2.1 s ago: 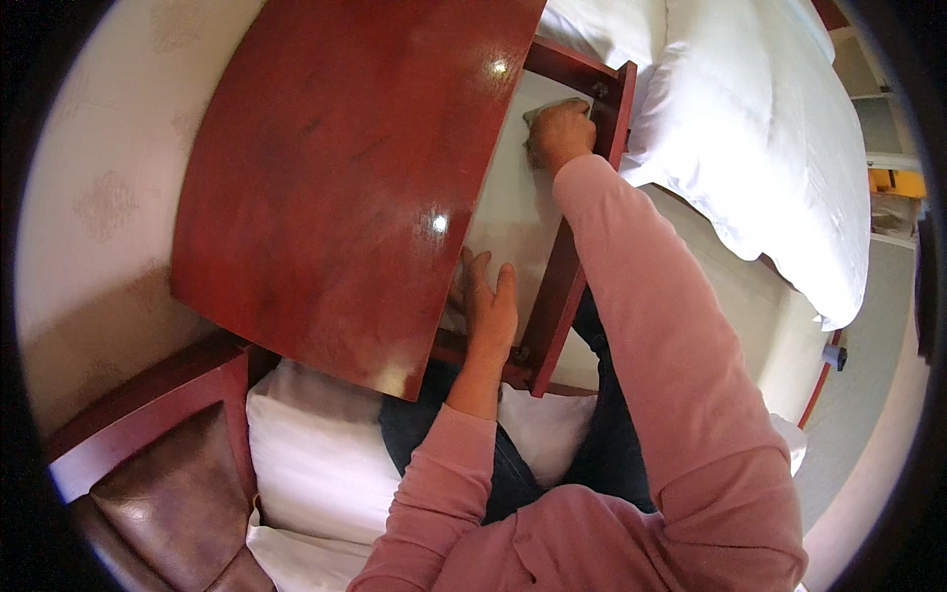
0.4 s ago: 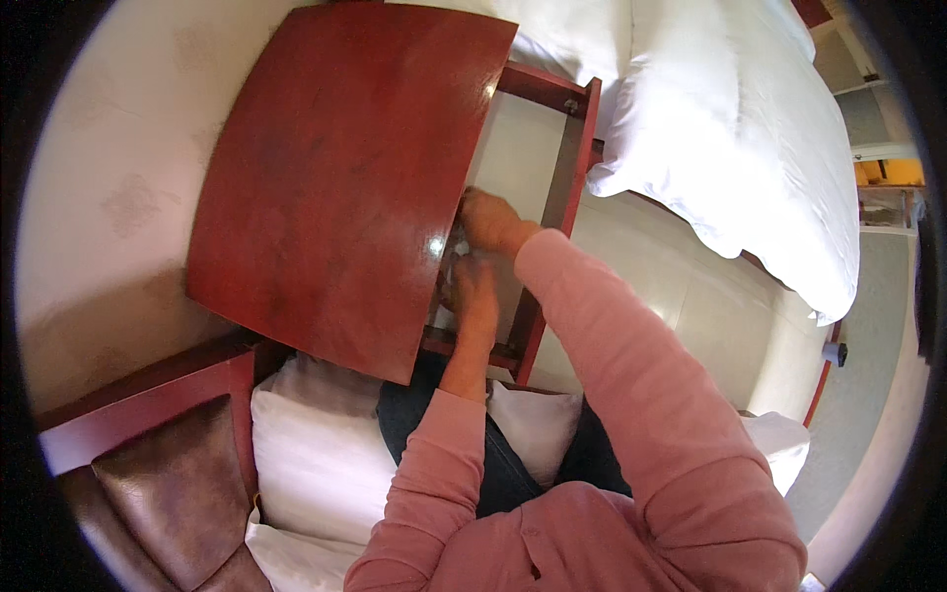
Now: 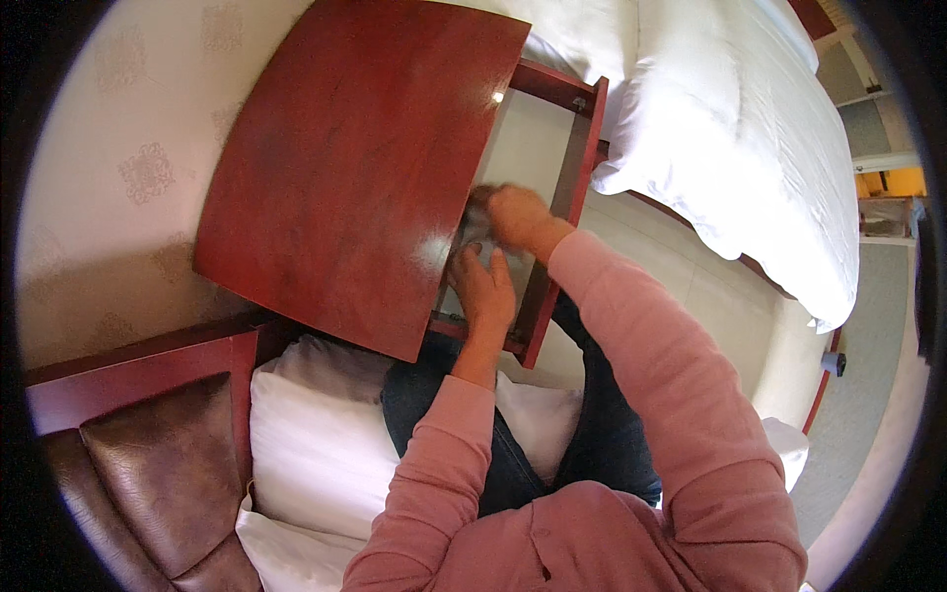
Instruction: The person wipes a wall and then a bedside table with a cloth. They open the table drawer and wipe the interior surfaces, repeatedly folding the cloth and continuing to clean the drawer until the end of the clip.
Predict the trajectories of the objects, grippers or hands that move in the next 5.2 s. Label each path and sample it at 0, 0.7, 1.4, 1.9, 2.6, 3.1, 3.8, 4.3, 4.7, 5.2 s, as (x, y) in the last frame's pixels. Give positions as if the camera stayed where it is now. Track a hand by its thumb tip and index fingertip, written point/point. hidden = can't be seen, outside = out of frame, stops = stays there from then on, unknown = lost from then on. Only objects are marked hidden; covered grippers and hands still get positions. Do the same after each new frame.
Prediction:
beige cleaning cloth: (479, 216) (550, 160) (526, 221) (499, 285) (565, 362) (574, 382) (578, 338) (482, 226) (461, 229) (447, 271)
left hand: (497, 253)/(477, 248) (530, 265)/(521, 274) (519, 306)/(507, 313) (542, 373)/(538, 365) (475, 375)/(506, 336) (533, 380)/(542, 356) (534, 345)/(526, 335) (545, 340)/(534, 318) (547, 336)/(539, 313) (554, 337)/(543, 318)
right hand: (499, 219)/(492, 202) (532, 172)/(535, 168) (481, 279)/(491, 273) (514, 275)/(494, 261) (618, 340)/(584, 326) (617, 339)/(583, 338) (605, 341)/(593, 310) (491, 222)/(475, 193) (465, 233)/(455, 219) (459, 294)/(446, 291)

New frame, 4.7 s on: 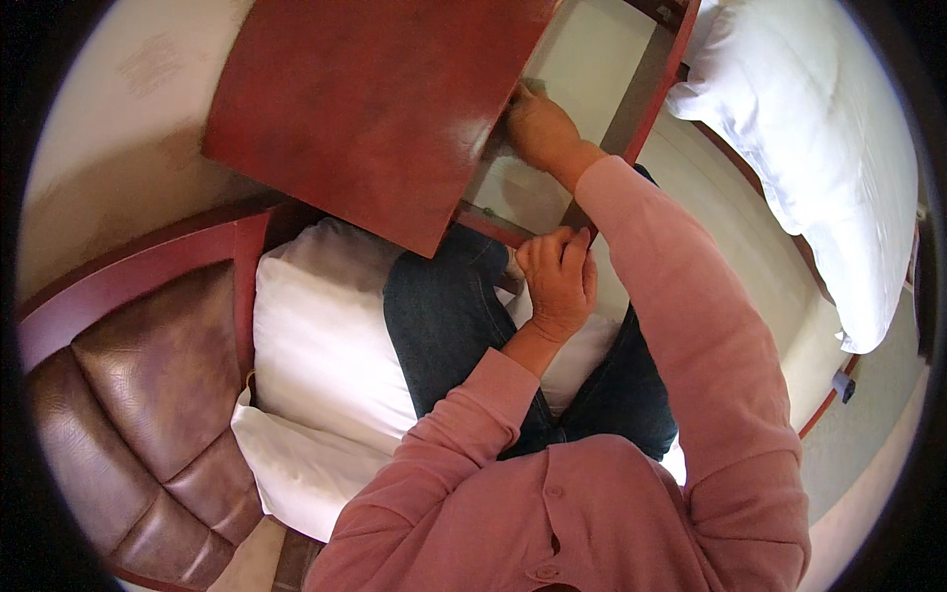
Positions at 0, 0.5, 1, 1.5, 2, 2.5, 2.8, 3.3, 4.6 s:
beige cleaning cloth: (511, 118) (487, 162) (517, 201) (601, 272) (605, 341) (588, 335) (580, 337) (573, 337) (622, 329)
left hand: (588, 256)/(584, 227) (595, 258)/(587, 234) (589, 260)/(591, 227) (555, 336)/(551, 312) (568, 357)/(576, 328) (563, 362)/(564, 334) (565, 355)/(569, 314) (576, 363)/(564, 309) (618, 359)/(601, 313)
right hand: (514, 123)/(505, 107) (497, 189)/(484, 183) (522, 205)/(485, 188) (622, 255)/(585, 231) (645, 314)/(608, 297) (662, 293)/(618, 285) (640, 331)/(622, 279) (588, 357)/(586, 334) (629, 333)/(622, 330)

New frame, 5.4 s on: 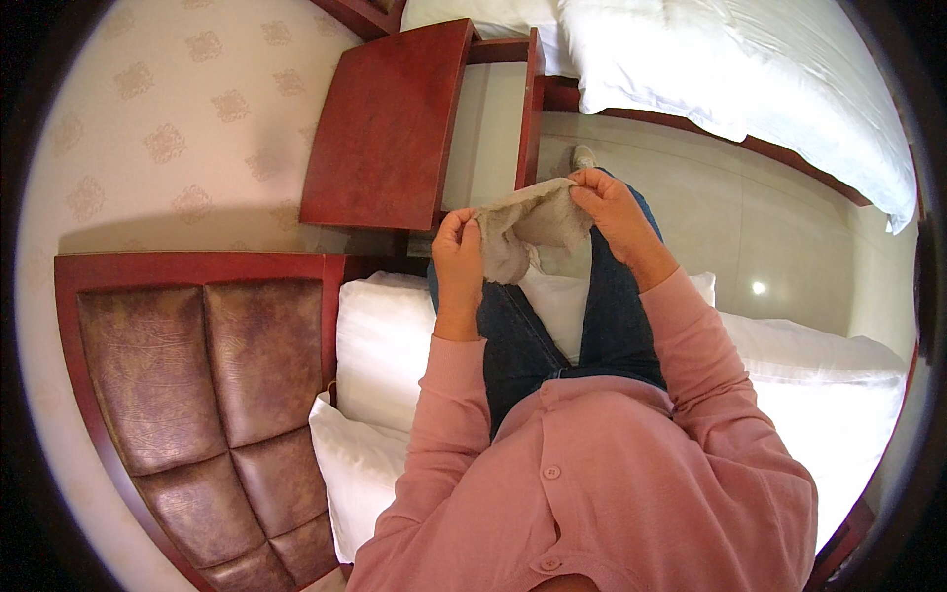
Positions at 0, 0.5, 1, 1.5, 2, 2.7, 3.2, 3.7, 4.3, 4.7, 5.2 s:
beige cleaning cloth: (528, 226) (524, 225) (521, 228) (542, 211) (531, 219) (521, 223) (551, 225) (539, 244) (559, 232) (506, 117) (502, 162)
left hand: (474, 220)/(480, 212) (452, 203)/(462, 200) (481, 208)/(488, 203) (504, 223)/(512, 208) (485, 217)/(515, 207) (494, 219)/(495, 201) (507, 229)/(501, 221) (537, 238)/(526, 222) (549, 227)/(540, 217) (531, 199)/(518, 189) (528, 190)/(519, 186)
right hand: (569, 193)/(560, 189) (568, 190)/(558, 186) (539, 214)/(531, 208) (549, 207)/(540, 195) (561, 201)/(537, 182) (557, 203)/(553, 189) (560, 214)/(557, 197) (548, 237)/(540, 223) (562, 237)/(560, 210) (508, 132)/(506, 101) (515, 163)/(492, 152)

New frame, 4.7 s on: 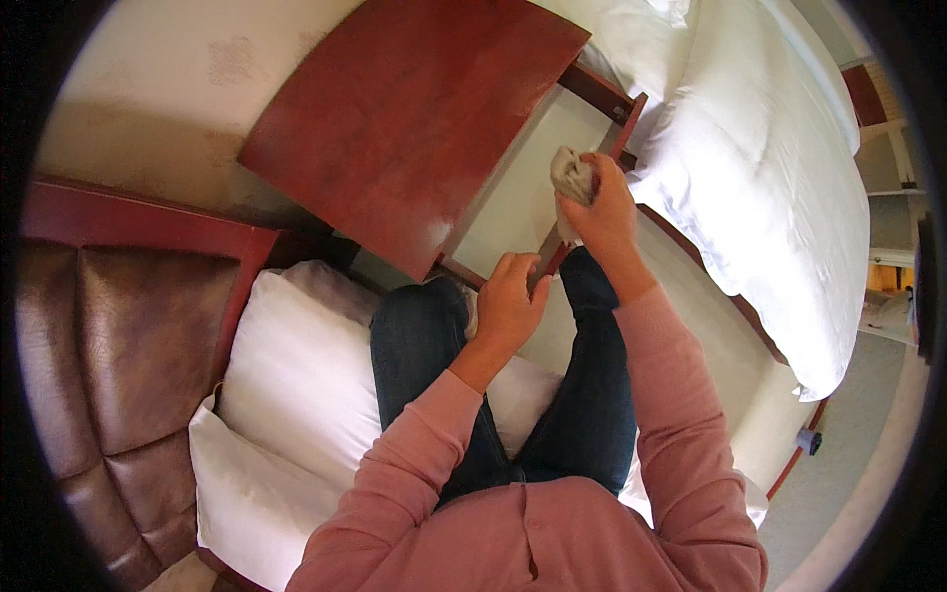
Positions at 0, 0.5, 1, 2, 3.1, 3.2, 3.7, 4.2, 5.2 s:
beige cleaning cloth: (573, 178) (514, 203) (511, 181) (585, 115) (579, 104) (575, 96) hidden hidden hidden
left hand: (545, 281)/(534, 260) (534, 257)/(524, 244) (534, 263)/(516, 251) (535, 266)/(518, 250) (540, 267)/(524, 256) (537, 267)/(525, 255) (541, 264)/(536, 252) (556, 275)/(547, 273) (495, 219)/(498, 227)
right hand: (564, 195)/(584, 160) (529, 213)/(509, 185) (509, 197)/(506, 176) (570, 130)/(579, 126) (557, 113)/(568, 105) (542, 112)/(553, 98) (491, 137)/(490, 118) (446, 207)/(443, 196) (509, 306)/(499, 283)

